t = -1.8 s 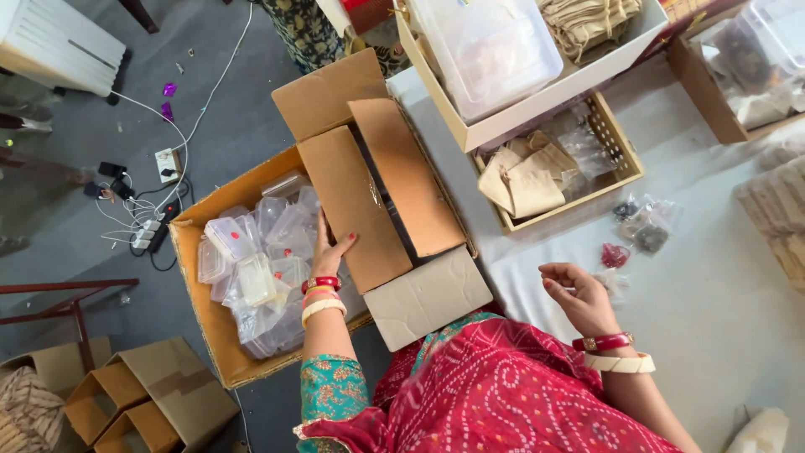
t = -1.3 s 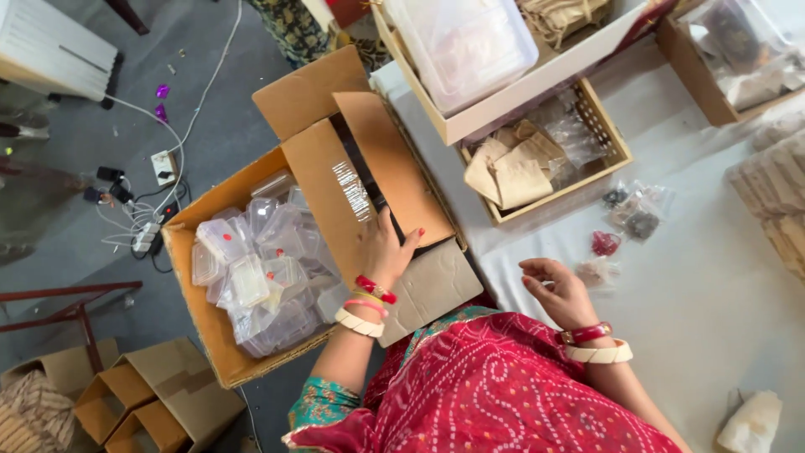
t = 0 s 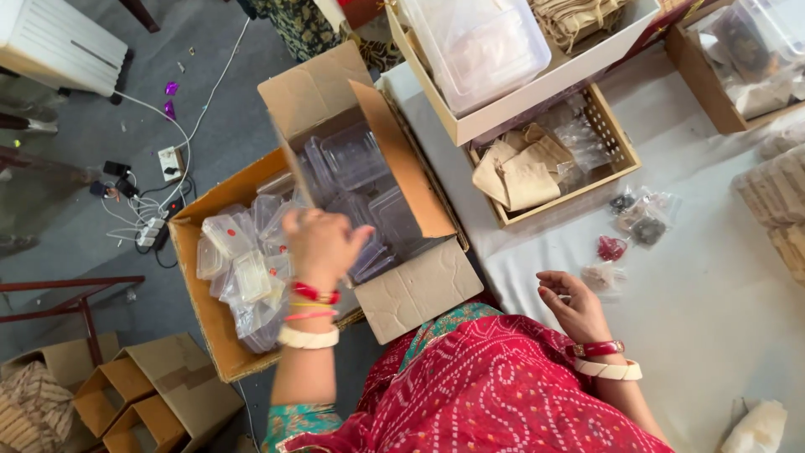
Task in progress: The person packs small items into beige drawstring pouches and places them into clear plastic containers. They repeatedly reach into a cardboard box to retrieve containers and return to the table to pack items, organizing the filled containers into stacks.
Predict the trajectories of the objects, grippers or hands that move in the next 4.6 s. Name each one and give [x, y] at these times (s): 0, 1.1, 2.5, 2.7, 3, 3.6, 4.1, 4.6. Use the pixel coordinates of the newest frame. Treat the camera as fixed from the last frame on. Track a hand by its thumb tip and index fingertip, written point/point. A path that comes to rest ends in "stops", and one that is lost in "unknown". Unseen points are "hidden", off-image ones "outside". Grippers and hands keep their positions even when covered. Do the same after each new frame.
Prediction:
beige drawstring pouch: [530, 180] [530, 180] [664, 259] [670, 289] [721, 339] [731, 386] [648, 405] [598, 294]
left hand: [371, 231]/[344, 234] [468, 202]/[446, 172] [667, 250]/[676, 230] [685, 267]/[697, 277] [695, 333]/[724, 337] [697, 386]/[723, 399] [654, 426]/[730, 410] [604, 312]/[613, 268]
right hand: [542, 291]/[541, 278] [555, 301]/[557, 288] unknown

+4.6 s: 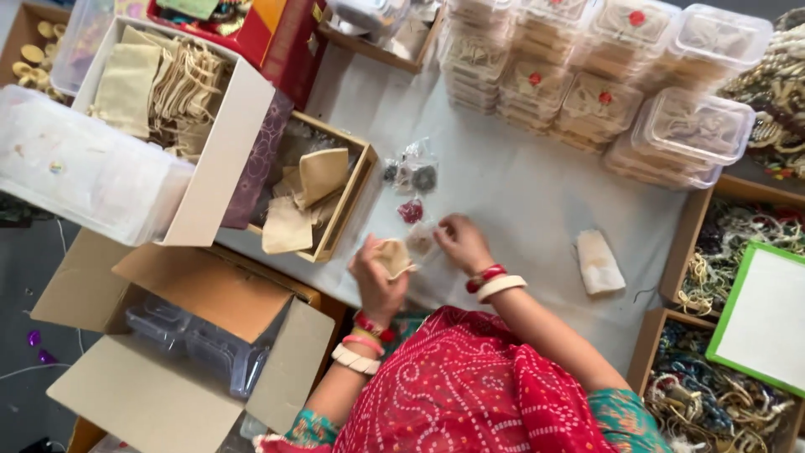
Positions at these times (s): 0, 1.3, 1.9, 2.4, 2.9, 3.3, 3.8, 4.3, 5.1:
beige drawstring pouch: [394, 258] [463, 274] [492, 274] [494, 277] [493, 249] [501, 266] [492, 268] [485, 269] [498, 268]
left hand: [410, 266]/[372, 237] [473, 304]/[465, 248] [474, 261]/[484, 258] [468, 262]/[469, 264] [441, 249]/[438, 248] [489, 280]/[490, 268] [477, 262]/[474, 259] [477, 277]/[473, 272] [268, 261]/[264, 253]
right hand: [436, 236]/[440, 226] [469, 294]/[464, 275] [506, 292]/[520, 257] [527, 279]/[519, 271] [554, 269]/[542, 270] [527, 280]/[520, 274] [507, 276]/[514, 255] [488, 277]/[496, 263] [504, 259]/[513, 250]

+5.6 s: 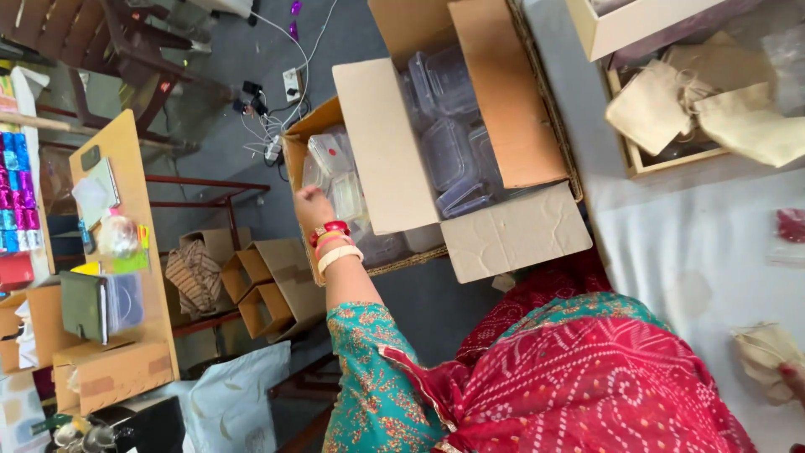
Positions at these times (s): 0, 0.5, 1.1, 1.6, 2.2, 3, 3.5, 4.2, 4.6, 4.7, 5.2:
small clear plastic container with red sticker: hidden [317, 191] [736, 243] outside outside outside outside outside outside outside outside
white wiping cloth: outside outside outside outside outside outside [804, 407] outside outside outside outside
left hand: [317, 188]/[313, 188] [324, 201]/[318, 207] [699, 234]/[712, 204] outside outside outside outside outside outside outside outside

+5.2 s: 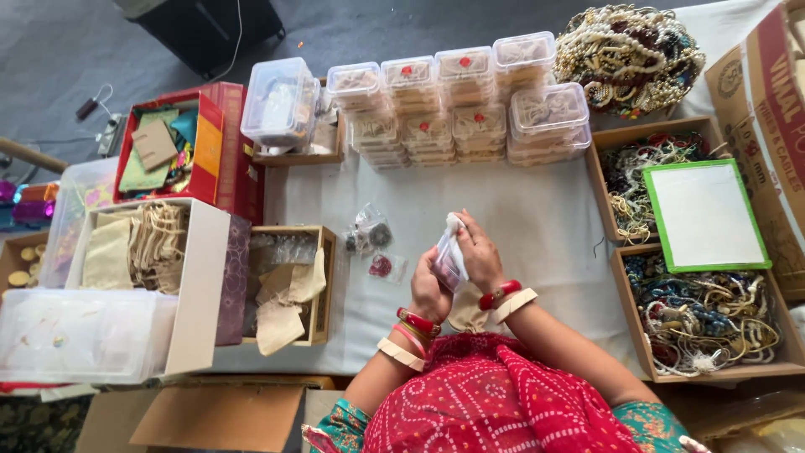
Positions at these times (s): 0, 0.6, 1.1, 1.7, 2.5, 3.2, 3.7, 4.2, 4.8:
small clear plastic container with red sticker: [449, 260] [453, 256] [446, 242] [430, 246] [426, 251] [429, 258] [429, 248] [425, 259] [446, 260]
white wiping cloth: [457, 242] [475, 229] [458, 228] [438, 235] [431, 253] [421, 262] [401, 274] [445, 273] [454, 253]
left hand: [430, 247]/[448, 239] [429, 246]/[441, 237] [432, 237]/[412, 222] [388, 244]/[439, 218] [378, 238]/[440, 227] [385, 237]/[448, 239] [387, 235]/[448, 241] [389, 240]/[441, 237] [425, 256]/[455, 242]
right hand: [456, 237]/[449, 220] [487, 212]/[471, 216] [470, 211]/[461, 218] [443, 226]/[452, 221] [435, 251]/[430, 239] [432, 272]/[423, 263] [427, 272]/[415, 268] [455, 286]/[447, 275] [468, 249]/[471, 237]

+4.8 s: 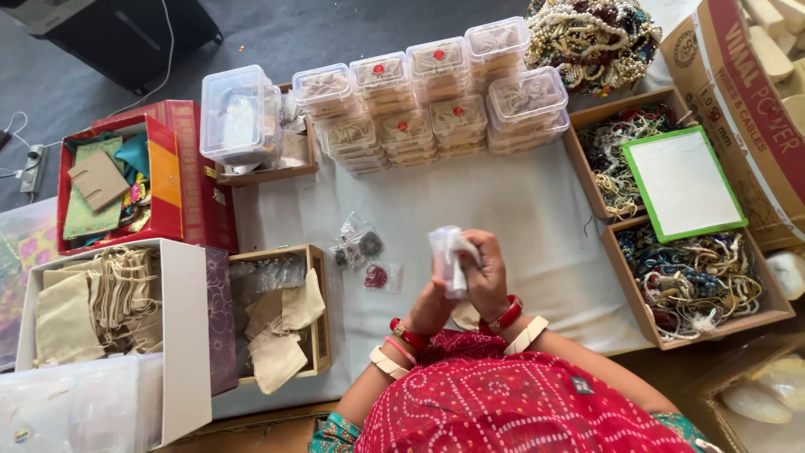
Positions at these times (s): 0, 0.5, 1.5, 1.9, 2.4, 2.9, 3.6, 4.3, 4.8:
small clear plastic container with red sticker: [447, 262] [430, 255] [441, 264] [443, 273] [436, 271] [435, 275] [429, 265] [425, 273] [446, 263]
white wiping cloth: [462, 255] [430, 284] [462, 240] [463, 230] [469, 231] [489, 247] [572, 242] [560, 245] [560, 245]
left hand: [425, 261]/[453, 242] [406, 251]/[444, 242] [413, 252]/[431, 246] [427, 269]/[459, 264] [415, 264]/[441, 250] [416, 272]/[437, 258] [410, 265]/[413, 248] [408, 263]/[423, 250] [438, 275]/[434, 253]
right hand: [472, 249]/[473, 236] [438, 278]/[430, 282] [466, 251]/[455, 235] [465, 233]/[456, 220] [457, 238]/[448, 229] [475, 242]/[469, 230] [493, 261]/[492, 244] [440, 284]/[436, 270] [466, 243]/[458, 238]

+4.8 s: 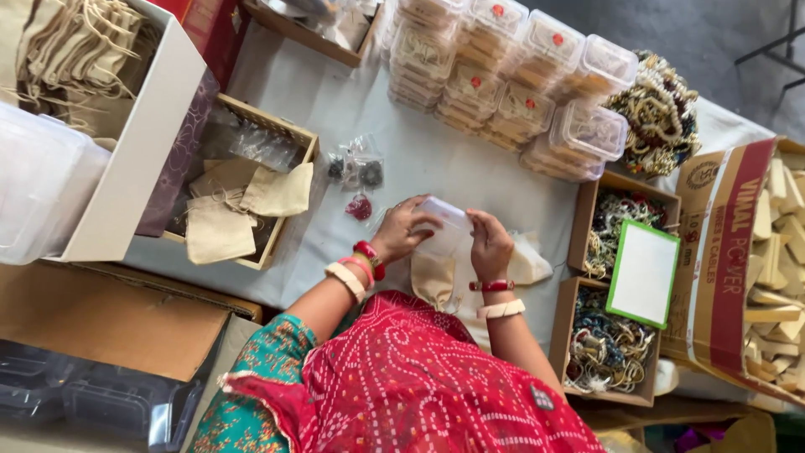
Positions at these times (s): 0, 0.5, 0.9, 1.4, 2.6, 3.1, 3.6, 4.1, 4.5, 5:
beige drawstring pouch: [433, 276] [431, 274] [433, 271] [458, 238] [431, 209] [434, 209] [436, 217] [435, 211] stops
small clear plastic container with red sticker: [444, 226] [425, 207] stops
left hand: [428, 233]/[438, 211] [414, 217]/[423, 186] [425, 255]/[432, 245] [448, 236]/[448, 225] [411, 203]/[419, 189] [421, 203]/[425, 192] [423, 216]/[428, 207] [419, 210]/[426, 187] [416, 217]/[417, 209] [416, 219]/[421, 208]
right hand: [478, 218]/[473, 210] [441, 276]/[455, 252] [451, 293]/[444, 280] [486, 232]/[481, 216] [444, 212]/[447, 195] [436, 215]/[451, 195] [450, 211]/[453, 212] [439, 208]/[437, 200] [441, 214]/[436, 205] [434, 224]/[435, 212]

